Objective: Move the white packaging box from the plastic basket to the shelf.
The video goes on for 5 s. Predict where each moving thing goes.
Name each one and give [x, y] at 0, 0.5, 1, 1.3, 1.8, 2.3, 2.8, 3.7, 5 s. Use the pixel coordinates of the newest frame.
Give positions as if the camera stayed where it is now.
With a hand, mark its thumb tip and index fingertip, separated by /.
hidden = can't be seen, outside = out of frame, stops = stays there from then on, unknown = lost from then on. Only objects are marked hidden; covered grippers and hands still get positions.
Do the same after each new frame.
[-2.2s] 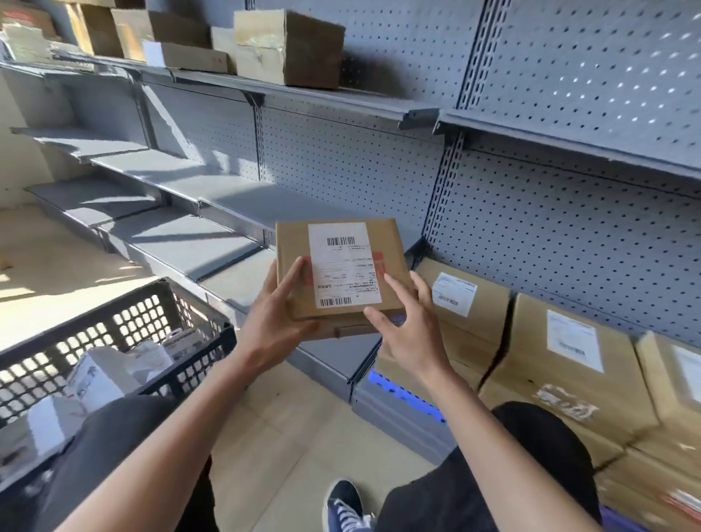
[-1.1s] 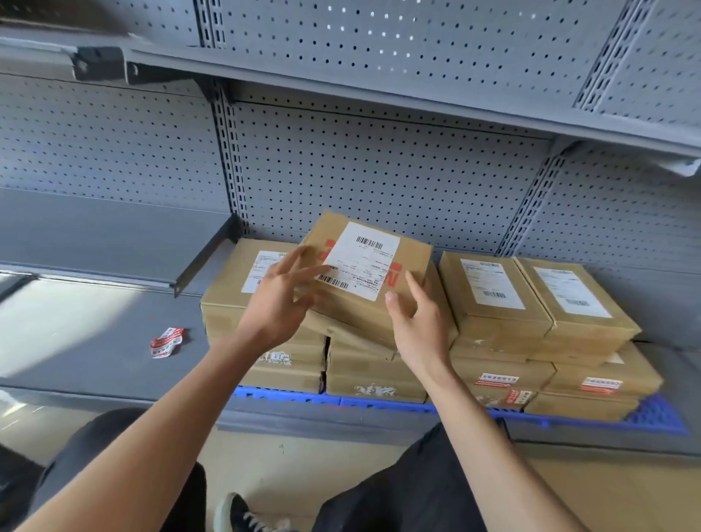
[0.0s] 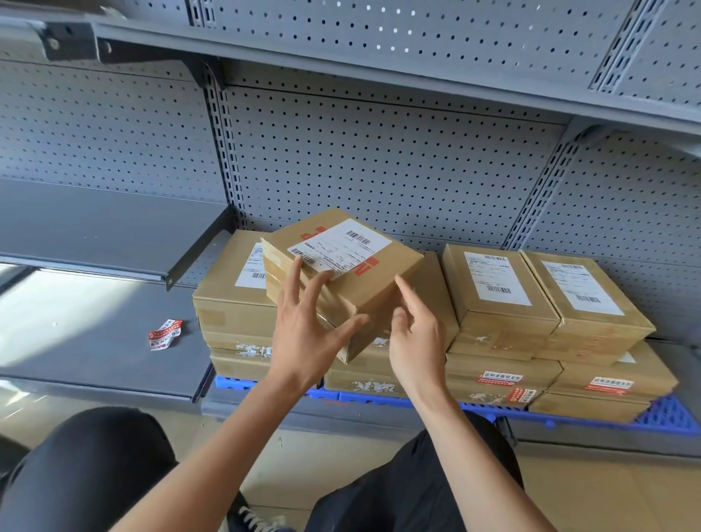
brown cardboard box with red print and label: [342, 274] [340, 272] [323, 266] [313, 265] [306, 258] [297, 256] [327, 260] [468, 283] [626, 270]
left hand: [370, 316]/[337, 271] [323, 301]/[321, 265] [287, 293]/[289, 256] [300, 306]/[288, 266] [295, 298]/[281, 264] [280, 286]/[263, 251] [300, 288]/[280, 253] [426, 305]/[419, 263] [589, 288]/[578, 233]
right hand: [402, 310]/[400, 274] [388, 293]/[408, 261] [342, 333]/[355, 289] [349, 336]/[343, 286] [344, 301]/[351, 259] [336, 273]/[359, 235] [361, 287]/[392, 245] [509, 335]/[528, 293] [621, 311]/[658, 288]

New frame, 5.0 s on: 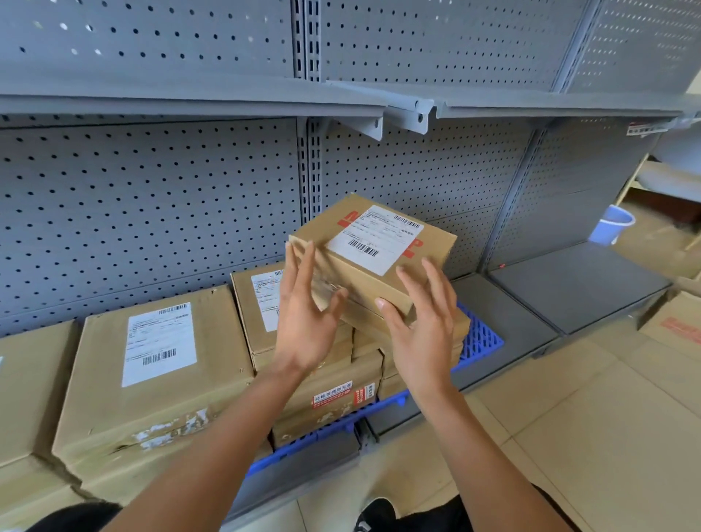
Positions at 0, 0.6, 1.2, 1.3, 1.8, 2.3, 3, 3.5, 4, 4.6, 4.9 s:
brown cardboard box with red print and label: [372, 258] [371, 257] [372, 251] [374, 248] [379, 243] [380, 244] [372, 241] [372, 241] [372, 241] hidden hidden
left hand: [346, 289]/[315, 236] [366, 298]/[331, 254] [385, 304]/[348, 234] [367, 301]/[349, 232] [354, 292]/[346, 230] [360, 293]/[348, 233] [356, 294]/[337, 243] [239, 363]/[232, 331] outside unknown
right hand: [380, 301]/[399, 268] [397, 293]/[394, 261] [413, 304]/[403, 247] [409, 297]/[414, 244] [394, 295]/[429, 241] [399, 296]/[434, 243] [401, 305]/[415, 261] [309, 349]/[299, 319] outside unknown

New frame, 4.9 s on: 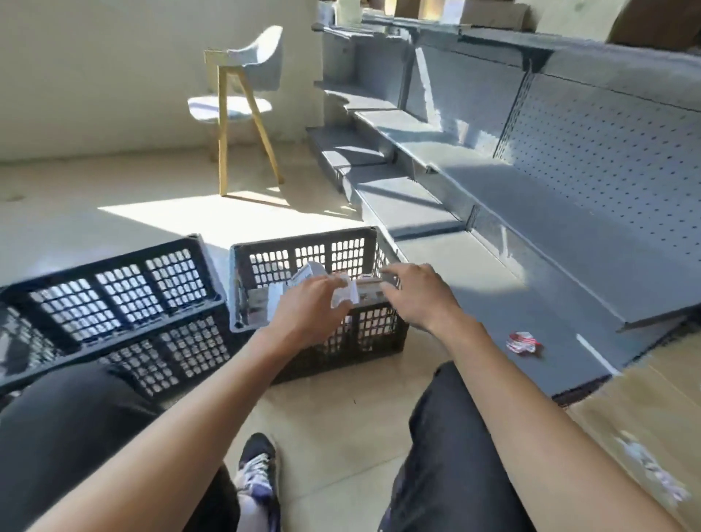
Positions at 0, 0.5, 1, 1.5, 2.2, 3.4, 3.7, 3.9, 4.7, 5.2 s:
white packaging box: [276, 299] [276, 299] [276, 299] [276, 299] [276, 299] [276, 299] [281, 344] stops
white packaging box: [307, 276] [307, 276] [307, 276] [307, 276] [307, 276] [307, 276] [310, 317] [310, 318] [307, 319] [297, 322]
left hand: [352, 296]/[349, 280] [319, 314]/[317, 304] [319, 324]/[315, 304] [317, 330]/[313, 310] [315, 349]/[313, 333] [298, 346]/[290, 333] [289, 347]/[277, 329] [285, 356]/[282, 335] [282, 356]/[276, 325] [279, 350]/[273, 324]
right hand: [385, 283]/[380, 268] [347, 312]/[345, 301] [337, 318]/[335, 300] [338, 320]/[334, 306] [340, 339]/[334, 326] [329, 349]/[330, 329] [326, 345]/[325, 322] [325, 348]/[326, 322] [309, 353]/[322, 335] [303, 340]/[309, 323]

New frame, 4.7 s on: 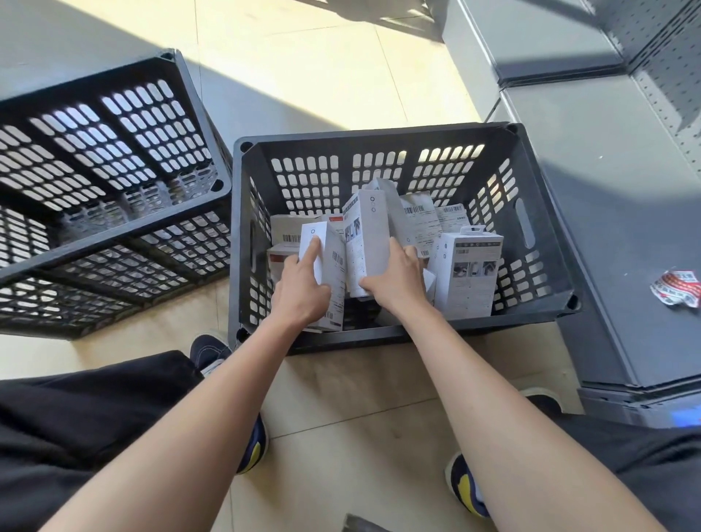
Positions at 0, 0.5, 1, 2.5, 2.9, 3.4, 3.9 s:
white packaging box: [323, 271] [319, 265] [319, 257] [309, 265] [317, 261] [419, 263] outside
white packaging box: [367, 241] [348, 239] [345, 225] [373, 227] [385, 224] [613, 284] outside
left hand: [324, 283]/[314, 234] [318, 276]/[308, 232] [310, 266]/[309, 225] [341, 284]/[288, 236] [345, 278]/[303, 231] [418, 262]/[378, 198] [636, 295]/[581, 178]
right hand: [364, 283]/[383, 254] [355, 263]/[363, 232] [339, 255]/[354, 213] [358, 251]/[377, 215] [366, 251]/[386, 214] [461, 271]/[493, 224] [669, 296]/outside

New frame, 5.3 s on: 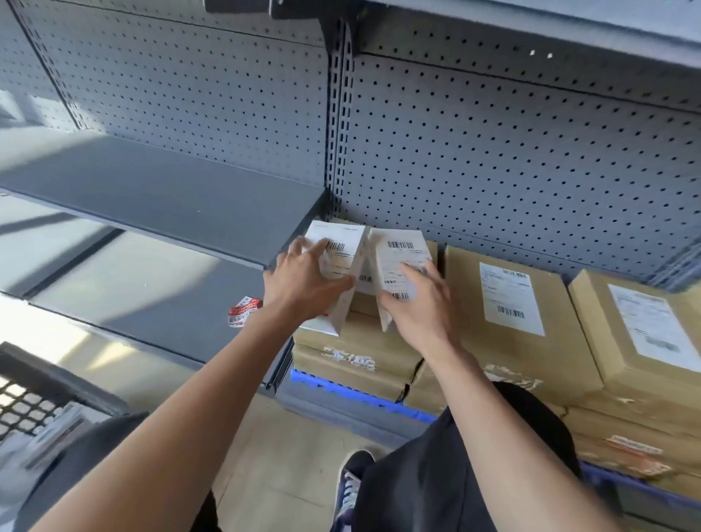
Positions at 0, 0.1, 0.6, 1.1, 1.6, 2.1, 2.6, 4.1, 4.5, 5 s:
left hand: [354, 276]/[329, 237] [358, 271]/[334, 236] [342, 261]/[332, 242] [338, 290]/[343, 270] [340, 283]/[338, 265] [329, 279]/[338, 269] [298, 271]/[326, 262] [180, 341]/[181, 312] outside outside
right hand: [381, 290]/[400, 262] [384, 288]/[401, 265] [401, 280]/[405, 262] [389, 307]/[381, 278] [396, 299]/[381, 277] [397, 300]/[383, 277] [395, 297]/[383, 275] [255, 329]/[241, 304] [52, 438]/[40, 415] [31, 467]/[20, 441]

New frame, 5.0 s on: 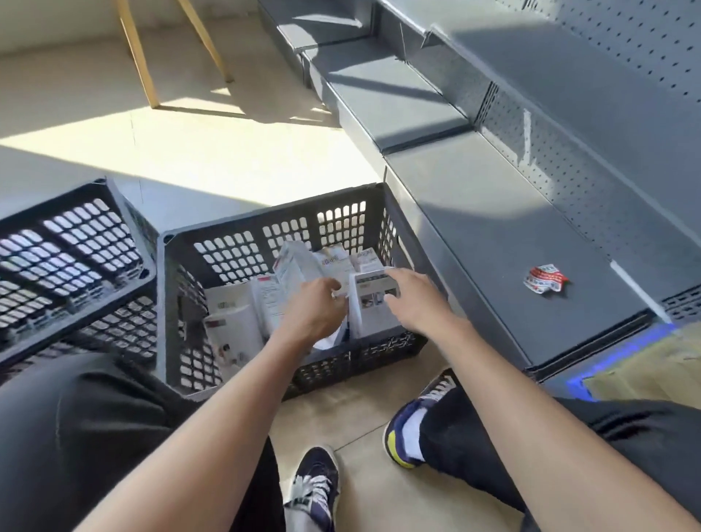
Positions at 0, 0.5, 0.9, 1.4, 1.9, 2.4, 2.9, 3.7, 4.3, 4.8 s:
white packaging box: [331, 332] [331, 332] [334, 317] [333, 318] [333, 318] [327, 311] [307, 298] [320, 265] [388, 246] [666, 268]
white packaging box: [373, 303] [373, 306] [372, 306] [371, 307] [371, 306] [368, 293] [369, 270] [391, 251] [459, 246] outside
left hand: [344, 295]/[341, 284] [337, 310]/[339, 295] [341, 318]/[335, 304] [337, 319]/[336, 308] [333, 318]/[337, 307] [326, 310]/[327, 281] [307, 300]/[304, 262] [312, 274]/[299, 230] [382, 259]/[367, 207] [594, 282]/[615, 203]
right hand: [388, 293]/[385, 268] [376, 303]/[369, 266] [360, 307]/[368, 268] [364, 304]/[369, 267] [364, 303]/[369, 266] [357, 288]/[365, 249] [357, 265]/[376, 217] [376, 241]/[408, 191] [448, 227]/[492, 170] outside

